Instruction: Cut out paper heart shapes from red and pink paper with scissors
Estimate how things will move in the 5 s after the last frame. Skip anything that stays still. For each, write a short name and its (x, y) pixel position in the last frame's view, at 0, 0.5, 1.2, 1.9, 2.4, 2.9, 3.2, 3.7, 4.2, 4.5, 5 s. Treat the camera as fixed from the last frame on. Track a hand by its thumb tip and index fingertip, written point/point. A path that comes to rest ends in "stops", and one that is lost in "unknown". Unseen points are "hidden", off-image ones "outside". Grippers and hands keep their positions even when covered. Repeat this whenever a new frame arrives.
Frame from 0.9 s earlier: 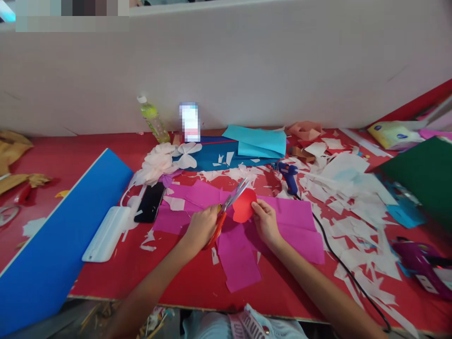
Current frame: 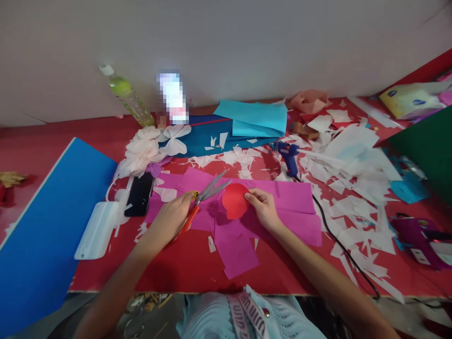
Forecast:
scissors with yellow and red handles: (198, 199) (200, 207) (201, 210) (199, 211) (200, 211) (199, 213) (198, 213) (191, 211) (189, 199) (189, 200) (185, 202)
red paper heart cutout: (234, 201) (231, 213) (231, 216) (229, 216) (229, 216) (229, 217) (229, 218) (228, 217) (228, 217) (228, 217) (226, 213)
left hand: (190, 207)/(197, 196) (192, 213)/(198, 203) (189, 215)/(193, 211) (192, 216)/(194, 212) (193, 215)/(193, 214) (190, 218)/(190, 216) (189, 217)/(189, 217) (182, 215)/(181, 215) (183, 207)/(179, 201) (184, 210)/(179, 200) (205, 210)/(208, 208)
right hand: (245, 194)/(242, 199) (240, 203)/(236, 208) (238, 204)/(235, 209) (237, 205)/(236, 210) (237, 205)/(237, 211) (237, 207)/(237, 213) (237, 207)/(237, 213) (236, 209)/(236, 215) (236, 209)/(236, 214) (236, 208)/(236, 214) (234, 204)/(233, 209)

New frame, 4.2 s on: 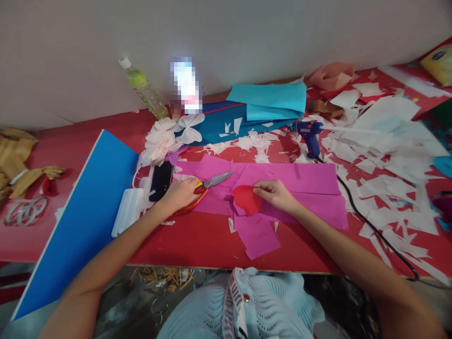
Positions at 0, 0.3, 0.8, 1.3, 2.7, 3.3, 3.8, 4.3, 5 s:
red paper heart cutout: (246, 199) (247, 199) (245, 194) (242, 191) (246, 196) (245, 198) (242, 195) (254, 179) (262, 176)
left hand: (202, 191)/(197, 187) (202, 194)/(197, 186) (225, 190)/(227, 190) (238, 195)/(232, 194) (242, 198)/(227, 201) (238, 199)/(225, 196) (234, 192)/(222, 193) (194, 199)/(195, 187) (198, 199)/(204, 188)
right hand: (255, 191)/(255, 196) (255, 190)/(255, 196) (253, 185)/(252, 191) (250, 183)/(247, 187) (249, 200)/(243, 199) (251, 202)/(253, 211) (247, 196)/(252, 208) (257, 182)/(259, 196) (264, 179)/(261, 194)

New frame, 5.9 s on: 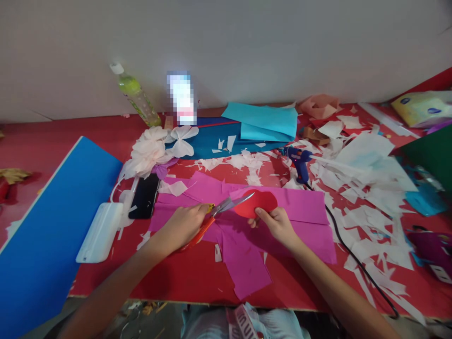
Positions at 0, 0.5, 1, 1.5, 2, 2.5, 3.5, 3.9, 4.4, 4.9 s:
scissors with yellow and red handles: (215, 211) (211, 212) (211, 214) (210, 217) (210, 221) (209, 222) (213, 214) (221, 215) (228, 214) (228, 212)
red paper heart cutout: (256, 204) (253, 206) (254, 207) (252, 209) (252, 212) (252, 212) (255, 207) (263, 209) (271, 208) (272, 207)
left hand: (202, 220)/(210, 214) (199, 220)/(204, 217) (200, 222)/(205, 220) (199, 222)/(204, 221) (197, 224)/(202, 223) (194, 225)/(200, 224) (206, 221)/(209, 220) (215, 222)/(218, 217) (220, 221)/(223, 217) (219, 219)/(223, 216)
right hand: (255, 208)/(251, 225) (254, 209)/(251, 225) (254, 210)/(252, 227) (254, 212)/(254, 229) (254, 215)/(256, 231) (254, 215)/(256, 232) (253, 211)/(249, 228) (257, 215)/(249, 231) (263, 214)/(253, 228) (264, 214)/(253, 228)

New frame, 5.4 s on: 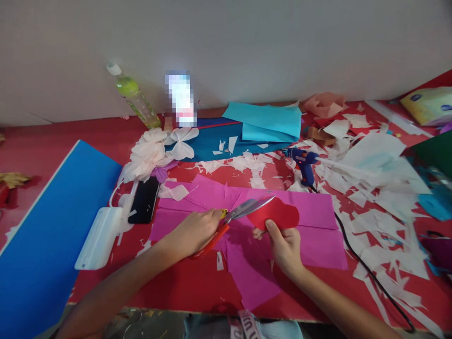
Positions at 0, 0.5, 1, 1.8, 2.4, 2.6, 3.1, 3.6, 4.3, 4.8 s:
scissors with yellow and red handles: (228, 218) (230, 216) (229, 217) (227, 215) (221, 216) (220, 217) (219, 217) (215, 219) (206, 216) (211, 226)
red paper heart cutout: (274, 214) (270, 216) (268, 215) (261, 218) (257, 221) (256, 221) (249, 225) (245, 227) (241, 233) (240, 240)
left hand: (216, 226)/(220, 227) (218, 225)/(223, 223) (216, 225)/(220, 224) (215, 222)/(221, 218) (208, 221)/(214, 218) (206, 221)/(213, 220) (206, 222)/(213, 215) (206, 221)/(210, 216) (192, 218)/(205, 209) (197, 229)/(209, 216)
right hand: (266, 220)/(255, 234) (264, 220)/(253, 235) (263, 221)/(252, 236) (258, 222)/(251, 239) (254, 223)/(249, 239) (254, 224)/(247, 240) (251, 227)/(245, 243) (248, 228)/(245, 245) (245, 233)/(246, 252) (246, 237)/(248, 255)

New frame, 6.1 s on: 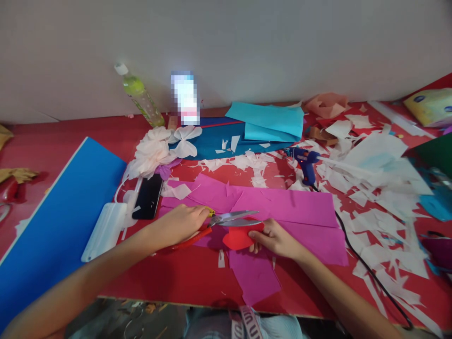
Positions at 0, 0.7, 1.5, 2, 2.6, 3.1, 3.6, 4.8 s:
scissors with yellow and red handles: (214, 220) (212, 220) (212, 220) (214, 219) (206, 194) stops
red paper heart cutout: (242, 234) (241, 236) (241, 235) (242, 232) (241, 226) (238, 233) (236, 236) (241, 218)
left hand: (202, 221)/(208, 216) (200, 220)/(201, 218) (203, 221)/(205, 220) (207, 221)/(211, 217) (201, 202)/(197, 192) (242, 213)/(239, 218) (238, 215)/(238, 222) (209, 197)/(211, 202)
right hand: (247, 233)/(250, 249) (247, 233)/(250, 249) (246, 234)/(248, 252) (246, 232)/(248, 251) (247, 230)/(249, 249) (242, 235)/(247, 254) (241, 237)/(248, 255) (245, 209)/(254, 218)

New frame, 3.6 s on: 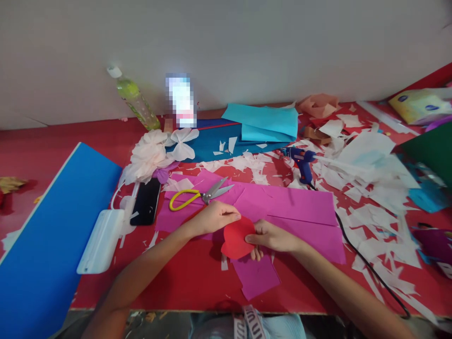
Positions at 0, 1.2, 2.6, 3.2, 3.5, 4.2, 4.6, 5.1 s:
scissors with yellow and red handles: (206, 197) (206, 197) (209, 211) (214, 211) (214, 210) (212, 214) (212, 217) (214, 219)
red paper heart cutout: (239, 238) (243, 220) (253, 209) (250, 210) (250, 210) (249, 212) (249, 215) (250, 220)
left hand: (240, 217)/(240, 223) (209, 199)/(211, 204) (194, 217)/(202, 202) (199, 219)/(205, 205) (199, 219)/(206, 204) (200, 220)/(202, 211) (196, 222)/(200, 215) (200, 222)/(208, 214)
right hand: (243, 239)/(251, 257) (246, 210)/(255, 218) (257, 193)/(259, 207) (255, 195)/(255, 207) (255, 195)/(255, 206) (254, 196)/(254, 208) (252, 200)/(256, 212) (252, 202)/(257, 215)

